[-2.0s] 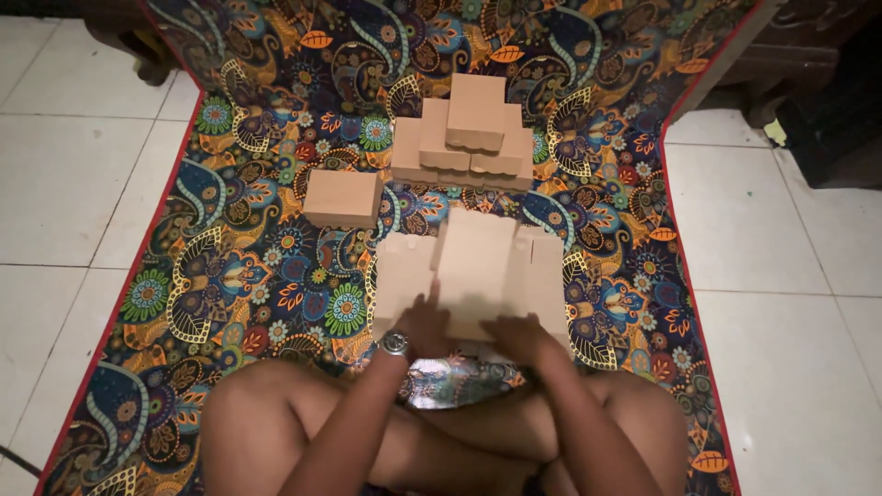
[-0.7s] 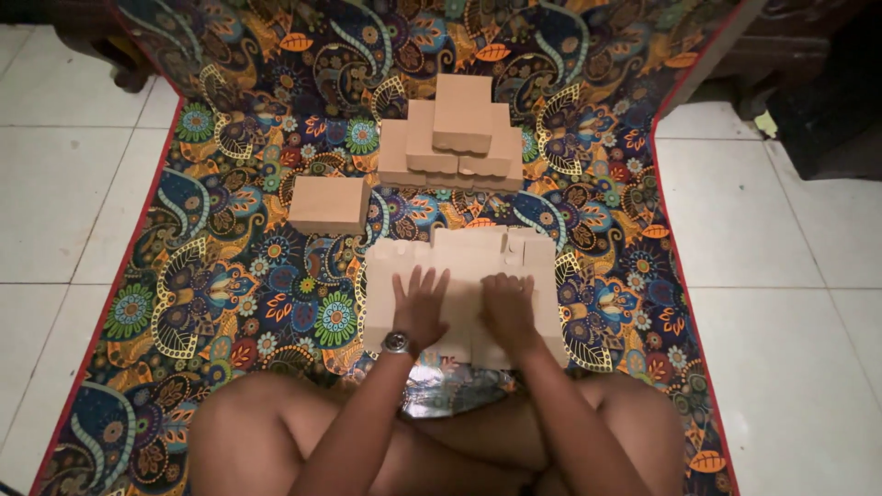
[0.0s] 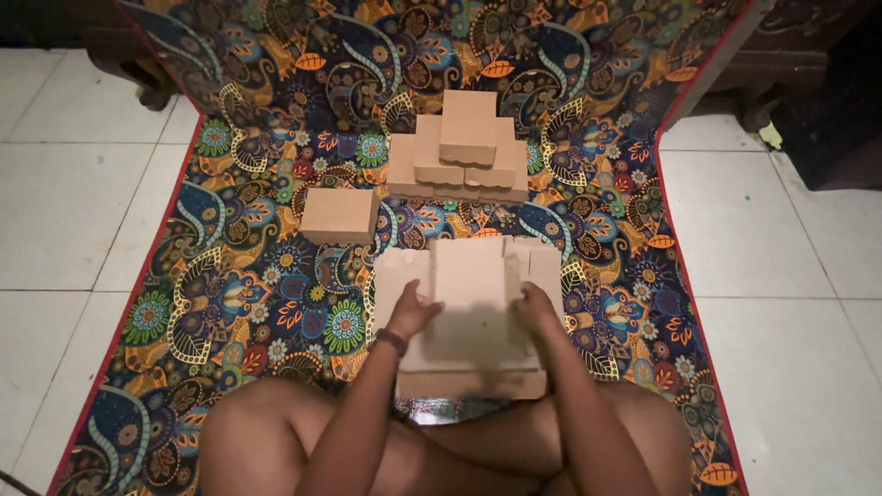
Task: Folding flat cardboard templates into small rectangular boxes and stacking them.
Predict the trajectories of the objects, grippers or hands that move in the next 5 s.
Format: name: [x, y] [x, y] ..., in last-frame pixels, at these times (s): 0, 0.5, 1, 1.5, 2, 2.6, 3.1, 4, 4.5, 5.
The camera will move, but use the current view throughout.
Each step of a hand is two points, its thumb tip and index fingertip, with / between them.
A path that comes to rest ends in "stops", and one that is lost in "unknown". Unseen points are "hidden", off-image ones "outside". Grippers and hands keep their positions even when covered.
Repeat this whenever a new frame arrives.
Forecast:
brown cardboard box template: [470, 317] [464, 334] [460, 340] [464, 328] [464, 332] [466, 346] [454, 317] [480, 285] [487, 279] [487, 275]
left hand: [444, 304]/[417, 281] [428, 272]/[433, 262] [430, 302]/[437, 277] [435, 286]/[435, 290] [444, 314]/[449, 307] [435, 323]/[443, 319] [414, 289]/[385, 265] [428, 306]/[420, 293] [445, 317]/[441, 301] [449, 317]/[441, 296]
right hand: [510, 308]/[515, 295] [510, 278]/[513, 259] [506, 304]/[497, 288] [490, 292]/[484, 299] [451, 310]/[455, 302] [485, 322]/[501, 303] [492, 328]/[498, 324] [424, 361]/[427, 347] [464, 324]/[465, 327] [456, 323]/[457, 320]

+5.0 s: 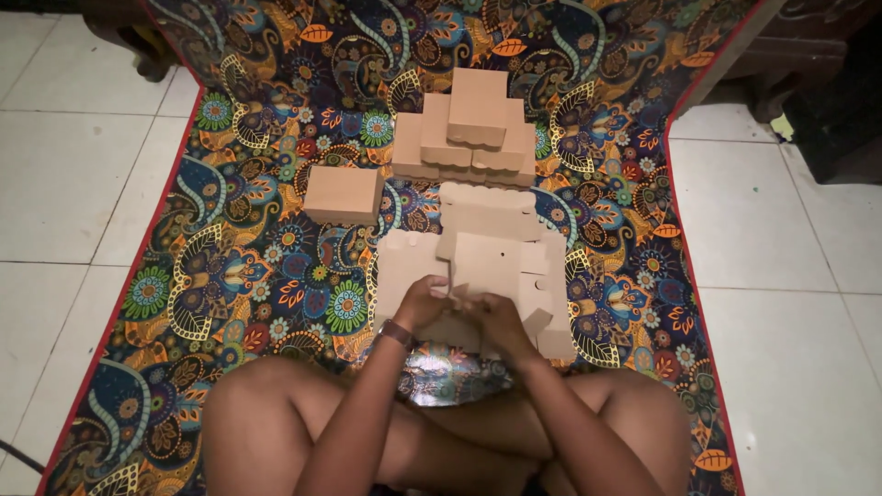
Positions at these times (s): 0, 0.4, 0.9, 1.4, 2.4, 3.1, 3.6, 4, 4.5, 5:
brown cardboard box template: [493, 262] [494, 263] [492, 264] [486, 265] [467, 251] [462, 253] [463, 254] [470, 251] [468, 251] [476, 257]
left hand: [454, 303]/[446, 282] [449, 300]/[443, 281] [450, 301]/[453, 294] [470, 310]/[453, 305] [489, 307]/[482, 300] [479, 302]/[483, 294] [481, 305]/[486, 295] [500, 306]/[501, 281] unknown
right hand: [462, 309]/[463, 306] [465, 311]/[468, 302] [470, 309]/[468, 301] [463, 309]/[457, 305] [511, 297]/[506, 300] [487, 301]/[486, 307] [488, 300]/[484, 300] [481, 291]/[490, 287] [485, 297]/[494, 291] [503, 306]/[506, 284]

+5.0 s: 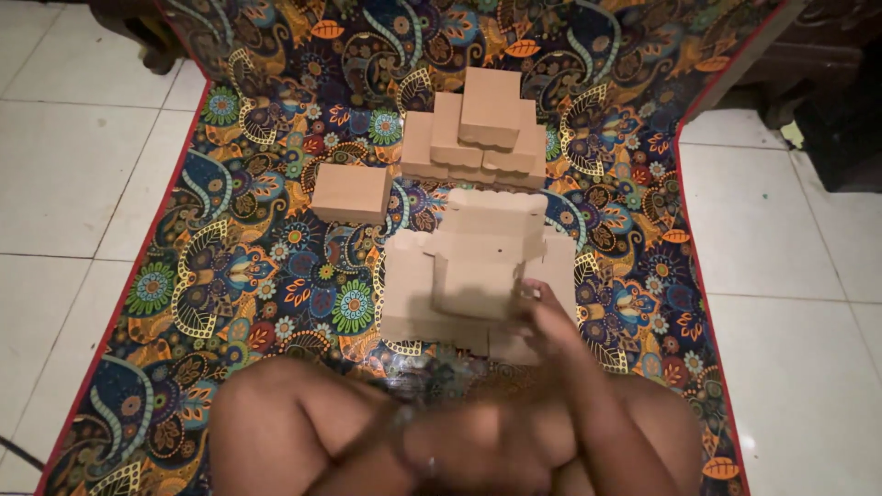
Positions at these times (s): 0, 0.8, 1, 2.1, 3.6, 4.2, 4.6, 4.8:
brown cardboard box template: [488, 256] [518, 258] [524, 258] [516, 257] [478, 251] [455, 254] [454, 260] [455, 262]
left hand: [526, 457]/[589, 433] [512, 318]/[520, 287] [499, 289]/[497, 276] [486, 275]/[485, 275] [443, 244]/[438, 234] [490, 280]/[479, 269] [460, 262]/[462, 249] [457, 266]/[471, 253]
right hand: [514, 306]/[517, 284] [538, 261]/[535, 259] [537, 267]/[539, 262] [486, 284]/[488, 284] [516, 275]/[563, 258] [467, 322]/[496, 274] [477, 311]/[481, 293] [491, 305]/[485, 296]

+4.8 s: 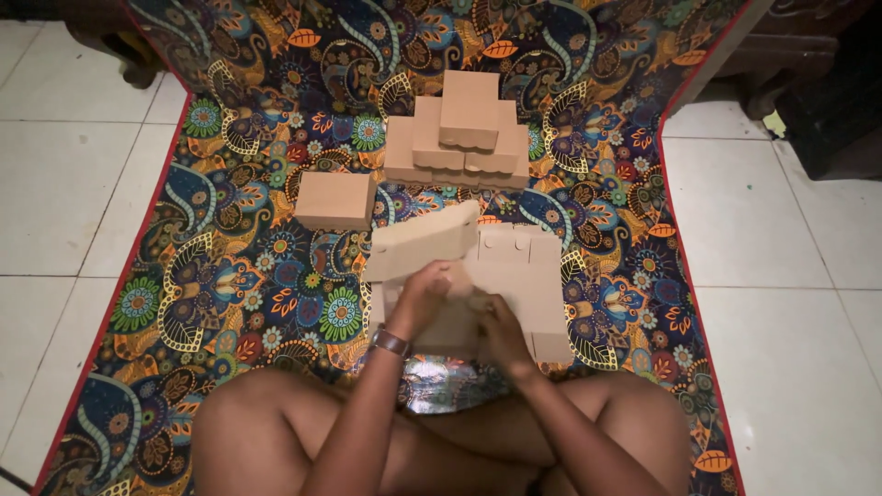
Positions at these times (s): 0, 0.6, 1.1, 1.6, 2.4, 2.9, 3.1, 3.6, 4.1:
brown cardboard box template: [438, 271] [449, 273] [457, 280] [458, 282] [489, 279] [491, 282] stops
left hand: [440, 275]/[454, 262] [482, 299]/[485, 282] [486, 311]/[488, 300] [412, 255]/[411, 249] [490, 286]/[492, 283] [481, 282]/[482, 278] [489, 285]/[483, 268] [486, 281]/[486, 284] [478, 278]/[480, 282]
right hand: [477, 314]/[470, 304] [485, 297]/[471, 302] [478, 285]/[491, 283] [486, 288]/[523, 271] [493, 289]/[494, 291] [490, 293]/[490, 295] [496, 292]/[493, 298] [500, 287]/[497, 289] [493, 293]/[491, 296]

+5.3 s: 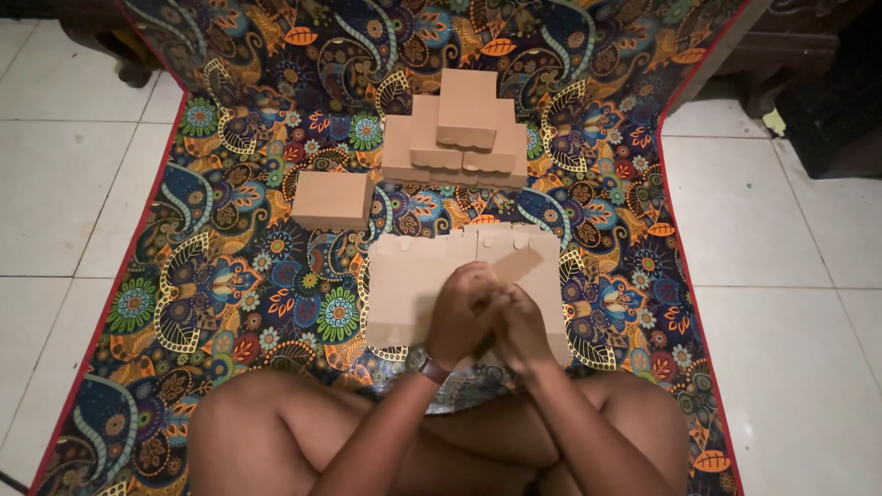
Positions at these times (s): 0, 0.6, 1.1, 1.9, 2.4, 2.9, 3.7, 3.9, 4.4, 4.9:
brown cardboard box template: [493, 287] [490, 291] [478, 288] [471, 284] [471, 283] [469, 280] [465, 284] [466, 281] [478, 275] [463, 270]
left hand: [511, 293]/[503, 289] [469, 280]/[460, 254] [452, 267]/[445, 263] [493, 291]/[494, 280] [493, 293]/[495, 279] [507, 303]/[505, 274] [497, 291]/[499, 291] [482, 281]/[486, 271] [420, 233]/[370, 178] [433, 264]/[425, 227]
right hand: [494, 293]/[491, 291] [518, 275]/[531, 274] [515, 283]/[519, 275] [499, 288]/[504, 284] [501, 285]/[503, 287] [504, 289]/[508, 279] [485, 296]/[501, 259] [471, 318]/[494, 261] [529, 270]/[533, 205] [508, 279]/[517, 244]

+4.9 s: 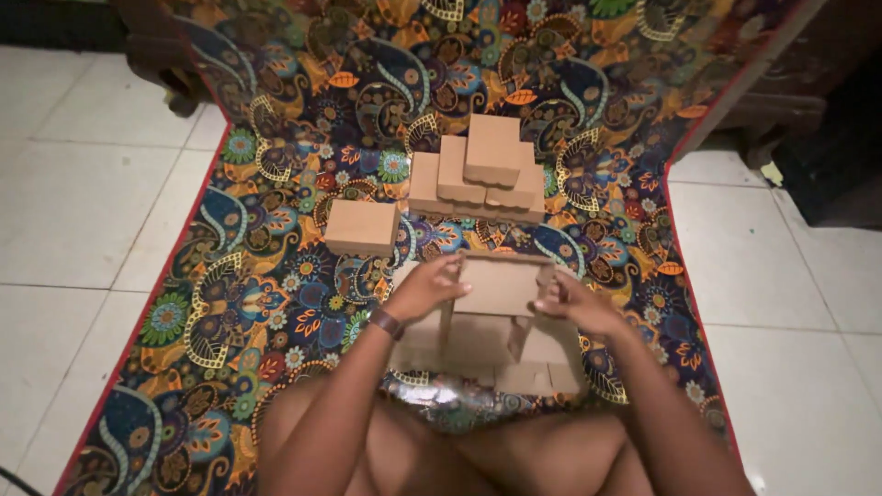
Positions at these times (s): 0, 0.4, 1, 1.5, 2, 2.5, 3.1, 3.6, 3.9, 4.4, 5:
brown cardboard box template: [495, 296] [479, 297] [472, 306] [469, 308] [381, 268] [356, 274] [349, 269] stops
left hand: [468, 289]/[459, 255] [440, 298]/[446, 267] [429, 307]/[442, 301] [452, 311]/[437, 297] [356, 280]/[349, 274] [371, 273]/[334, 263] [379, 276]/[338, 263] [378, 277]/[339, 262] [377, 276]/[341, 259] [386, 283]/[358, 257] [391, 282]/[367, 256]
right hand: [538, 307]/[545, 275] [528, 308]/[515, 273] [494, 304]/[493, 295] [503, 317]/[515, 285] [504, 315]/[511, 286] [519, 327]/[520, 316] [519, 326]/[519, 316] [522, 328]/[519, 317] [522, 326]/[520, 317] [519, 329]/[520, 318] [491, 380]/[497, 365]

